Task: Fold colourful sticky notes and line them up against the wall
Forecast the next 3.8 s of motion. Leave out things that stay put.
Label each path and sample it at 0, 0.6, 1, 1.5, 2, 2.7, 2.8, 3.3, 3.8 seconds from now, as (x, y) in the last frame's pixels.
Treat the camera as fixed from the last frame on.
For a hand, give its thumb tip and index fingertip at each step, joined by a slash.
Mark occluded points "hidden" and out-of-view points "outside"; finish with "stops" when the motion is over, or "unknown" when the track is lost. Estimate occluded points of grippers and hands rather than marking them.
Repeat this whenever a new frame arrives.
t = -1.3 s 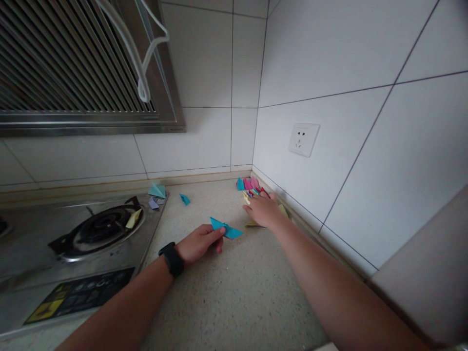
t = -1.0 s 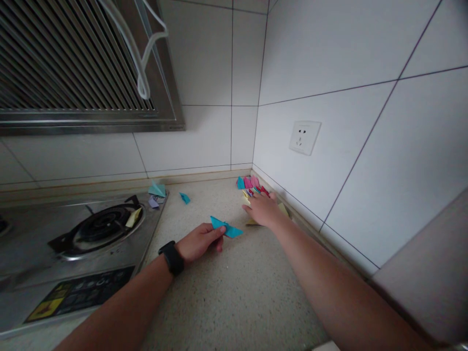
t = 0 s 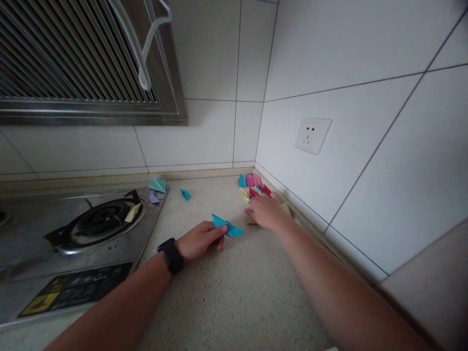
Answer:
right hand: (246, 209)/(252, 208) (249, 205)/(255, 207) (250, 209)/(256, 208) (255, 204)/(256, 203) (252, 204)/(253, 204) (255, 204)/(259, 205) (256, 205)/(260, 205) (249, 202)/(260, 205) (251, 201)/(259, 202)

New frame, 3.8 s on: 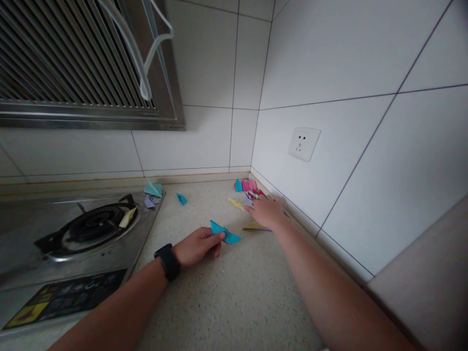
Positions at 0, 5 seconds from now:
large turquoise folded paper: (225, 233) (287, 172)
right hand: (246, 207)/(254, 208) (290, 178)/(291, 178)

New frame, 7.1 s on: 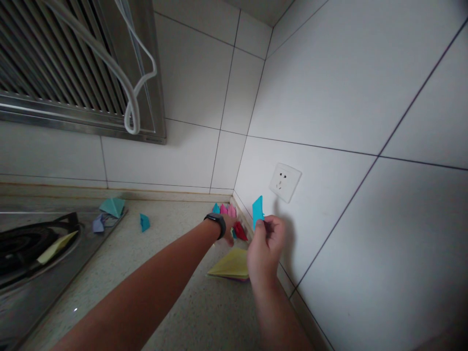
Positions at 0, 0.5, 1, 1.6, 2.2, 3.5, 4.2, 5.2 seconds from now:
large turquoise folded paper: (258, 212) (257, 212) (257, 212) (259, 212) (257, 212) (174, 274) (172, 264) (196, 225)
left hand: (231, 249)/(237, 228) (235, 245)/(236, 227) (233, 246)/(236, 224) (233, 241)/(232, 225) (229, 222)/(233, 220) (171, 280)/(171, 284) (166, 267)/(176, 261) (163, 251)/(170, 239)
right hand: (261, 221)/(262, 222) (260, 221)/(261, 221) (261, 221)/(262, 221) (262, 221)/(264, 221) (262, 222)/(263, 221) (180, 286)/(182, 280) (181, 269)/(183, 275) (199, 252)/(198, 240)

